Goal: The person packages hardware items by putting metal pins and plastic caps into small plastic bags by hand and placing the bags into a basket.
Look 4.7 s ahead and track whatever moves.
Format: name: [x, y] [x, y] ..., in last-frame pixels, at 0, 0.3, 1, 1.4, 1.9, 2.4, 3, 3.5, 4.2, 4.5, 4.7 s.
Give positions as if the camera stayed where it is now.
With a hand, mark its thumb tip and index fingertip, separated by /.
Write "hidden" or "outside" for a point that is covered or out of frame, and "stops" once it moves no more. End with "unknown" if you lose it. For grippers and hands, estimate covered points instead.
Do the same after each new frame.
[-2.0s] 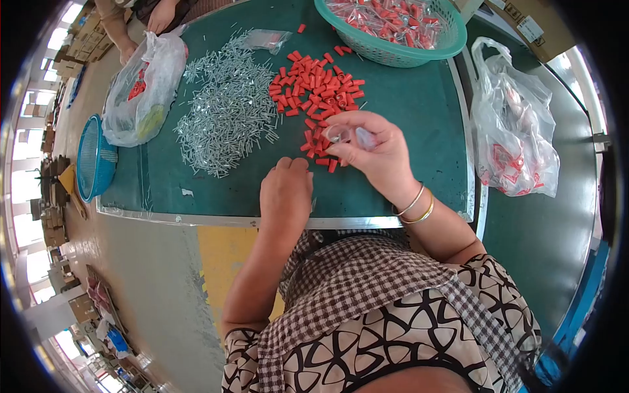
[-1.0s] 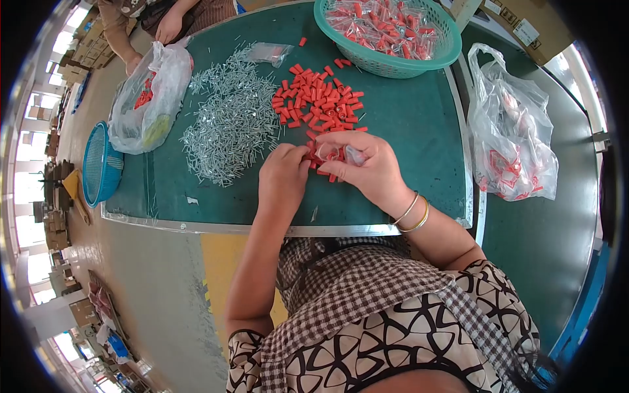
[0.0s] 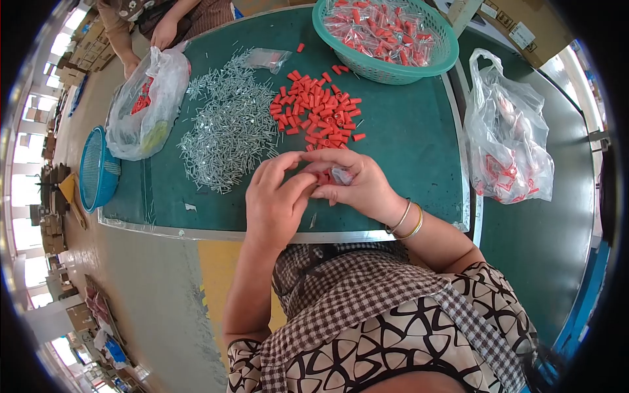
bundle of small clear plastic bags: [341, 175] [344, 174] [342, 181] [340, 184] [353, 156] [330, 165] [320, 175] [318, 175] [327, 166] [327, 180] [327, 190]
small clear zip bag: [320, 176] [300, 174] [309, 180] [306, 185] [318, 170] hidden hidden hidden hidden hidden hidden
small clear zip bag: hidden hidden hidden hidden hidden hidden [305, 179] [298, 185] [291, 180] [284, 177] [289, 177]
pinch of red plastic caps: [322, 178] [300, 174] hidden hidden [323, 173] hidden hidden hidden hidden hidden hidden
left hand: [308, 185]/[310, 174] [296, 180]/[297, 174] [302, 185]/[300, 180] [297, 187]/[296, 184] [275, 186]/[275, 183] [293, 205]/[293, 203] [302, 186]/[299, 187] [284, 188]/[285, 184] [280, 185]/[279, 186] [267, 184]/[263, 186] [274, 183]/[270, 182]
right hand: [315, 196]/[307, 155] [315, 190]/[312, 154] [317, 184]/[317, 177] [317, 187]/[319, 181] [326, 160]/[328, 162] [323, 155]/[306, 136] [312, 183]/[287, 157] [311, 183]/[288, 160] [316, 170]/[299, 146] [316, 168]/[311, 166] [296, 205]/[300, 197]

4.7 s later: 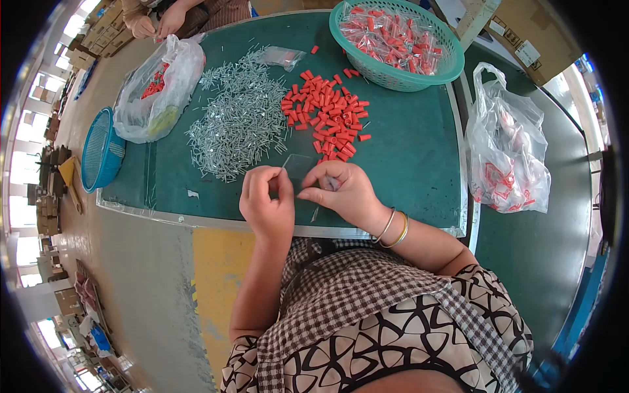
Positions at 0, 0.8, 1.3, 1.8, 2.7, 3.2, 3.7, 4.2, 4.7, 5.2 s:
small clear zip bag: [297, 167] [300, 186] [305, 185] [300, 181] [301, 176] [305, 172] [300, 193] [306, 188] stops
left hand: [281, 172]/[278, 170] [290, 179]/[288, 169] [298, 182]/[297, 178] [289, 180]/[290, 175] [300, 187]/[293, 186] [289, 182]/[286, 183] [285, 192]/[283, 191] [286, 190]/[286, 187] [283, 192]/[291, 183] [277, 151]/[280, 146]
right hand: [302, 195]/[306, 188] [303, 187]/[297, 175] [305, 181]/[311, 186] [309, 169]/[303, 180] [310, 189]/[314, 185] [312, 185]/[313, 176] [306, 210]/[292, 176] [303, 206]/[299, 176] [301, 209]/[297, 184] [301, 205]/[297, 177]

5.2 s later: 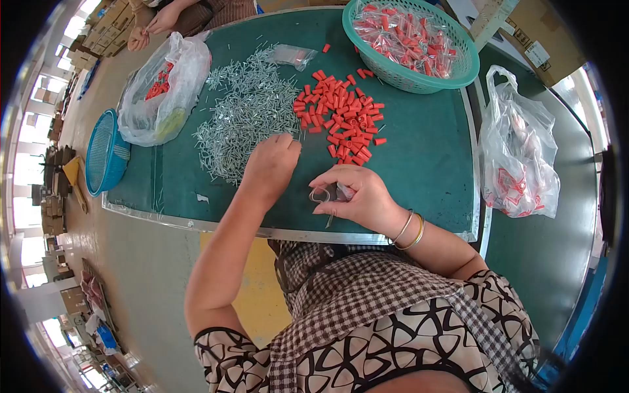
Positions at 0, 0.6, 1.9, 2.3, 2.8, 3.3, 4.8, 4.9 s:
bundle of small clear plastic bags: [345, 192] [346, 192] [350, 186] [350, 185] [399, 158] [383, 166] stops
small clear zip bag: [320, 195] [322, 194] [326, 186] [327, 185] [379, 156] [365, 165] stops
pinch of metal pins: hidden [274, 150] hidden [330, 187] [379, 158] [366, 167] hidden hidden
pinch of red plastic caps: hidden hidden hidden hidden hidden [354, 159] [362, 169] [365, 171]
left hand: [290, 156]/[293, 150] [284, 144]/[282, 141] [288, 166]/[290, 160] [301, 180]/[300, 173] [316, 134]/[320, 124] [350, 165]/[349, 154] [346, 172]/[359, 161] [348, 174]/[358, 164]
right hand: [318, 214]/[314, 186] [318, 214]/[315, 186] [320, 204]/[319, 176] [322, 205]/[320, 178] [367, 170]/[367, 143] [357, 182]/[354, 154] [357, 181]/[355, 151] [356, 187]/[353, 154]

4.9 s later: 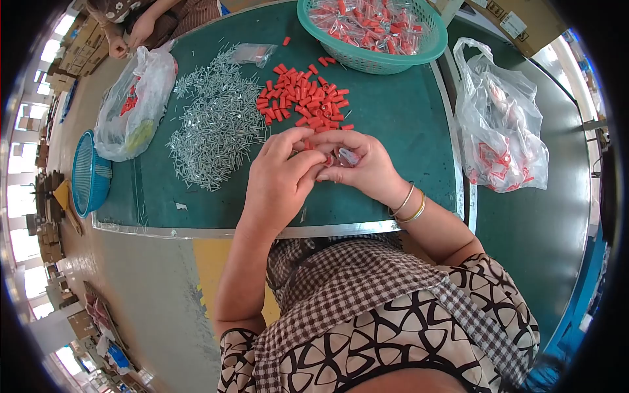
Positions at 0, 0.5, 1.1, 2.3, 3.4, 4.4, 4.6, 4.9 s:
bundle of small clear plastic bags: [348, 157] [352, 159] [350, 159] [327, 158] [324, 174] [322, 178] [325, 174] [327, 175]
small clear zip bag: [326, 159] [314, 160] [311, 164] hidden hidden hidden hidden hidden
small clear zip bag: hidden hidden hidden [323, 197] [296, 192] [296, 192] [295, 189] [303, 189]
pinch of red plastic caps: [327, 160] [310, 159] [312, 168] hidden hidden hidden hidden hidden
left hand: [311, 165]/[318, 154] [307, 164]/[309, 156] [295, 166]/[295, 162] [311, 178]/[293, 159] [294, 195]/[290, 162] [285, 183]/[280, 159] [286, 180]/[279, 161] [294, 180]/[298, 175]
right hand: [319, 178]/[313, 144] [324, 160]/[323, 151] [325, 161]/[324, 158] [321, 162]/[290, 136] [300, 193]/[300, 180] [301, 188]/[298, 183] [302, 186]/[299, 184] [299, 182]/[312, 185]

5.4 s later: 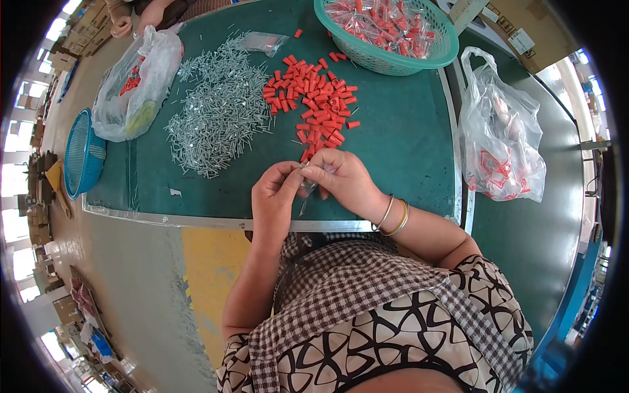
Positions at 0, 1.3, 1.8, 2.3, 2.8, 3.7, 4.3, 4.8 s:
bundle of small clear plastic bags: [328, 169] [329, 168] [330, 174] [331, 179] [324, 191] [322, 191] [327, 176] [322, 179]
small clear zip bag: [307, 182] [299, 176] [296, 162] [303, 157] [304, 187] stops
left hand: [298, 171]/[302, 166] [288, 168]/[289, 164] [295, 172]/[292, 171] [288, 171]/[286, 172] [289, 183]/[285, 182] [288, 186]/[283, 186] [283, 190]/[291, 180] [297, 197]/[301, 185]
right hand: [301, 173]/[311, 178] [306, 173]/[301, 177] [309, 176]/[315, 173] [311, 178]/[319, 172] [306, 204]/[294, 171] [304, 206]/[299, 177] [302, 204]/[304, 175] [300, 206]/[297, 180]

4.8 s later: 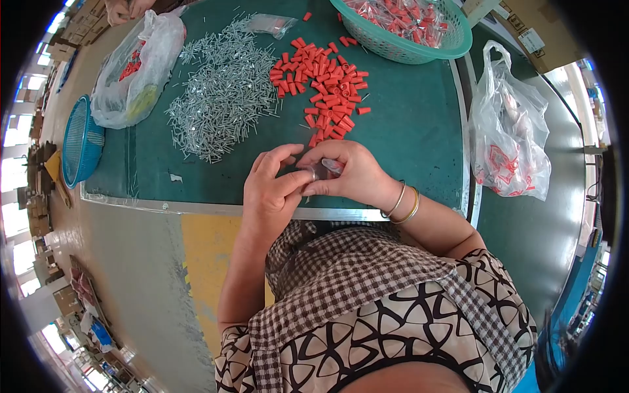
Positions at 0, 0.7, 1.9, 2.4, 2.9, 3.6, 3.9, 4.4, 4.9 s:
bundle of small clear plastic bags: [332, 165] [340, 160] [341, 161] [342, 161] [346, 155] [346, 153] [349, 149] [349, 150] [390, 119]
small clear zip bag: [316, 172] [314, 165] [315, 166] [316, 164] [319, 157] [320, 155] [323, 149] [322, 149] [363, 112]
pinch of metal pins: hidden hidden [274, 106] [263, 116] [252, 126] [268, 108] [275, 100] [323, 150] [363, 114]
left hand: [305, 183]/[310, 172] [256, 131]/[254, 130] [278, 106]/[277, 100] [285, 105]/[278, 103] [260, 124]/[258, 122] [278, 107]/[275, 104] [274, 104]/[271, 100] [292, 143]/[290, 125] [304, 121]/[312, 111]
right hand: [308, 194]/[305, 166] [309, 186]/[308, 157] [312, 188]/[311, 159] [313, 187]/[312, 157] [317, 180]/[316, 151] [317, 176]/[315, 149] [319, 170]/[320, 140] [316, 171]/[317, 140] [353, 128]/[354, 102]

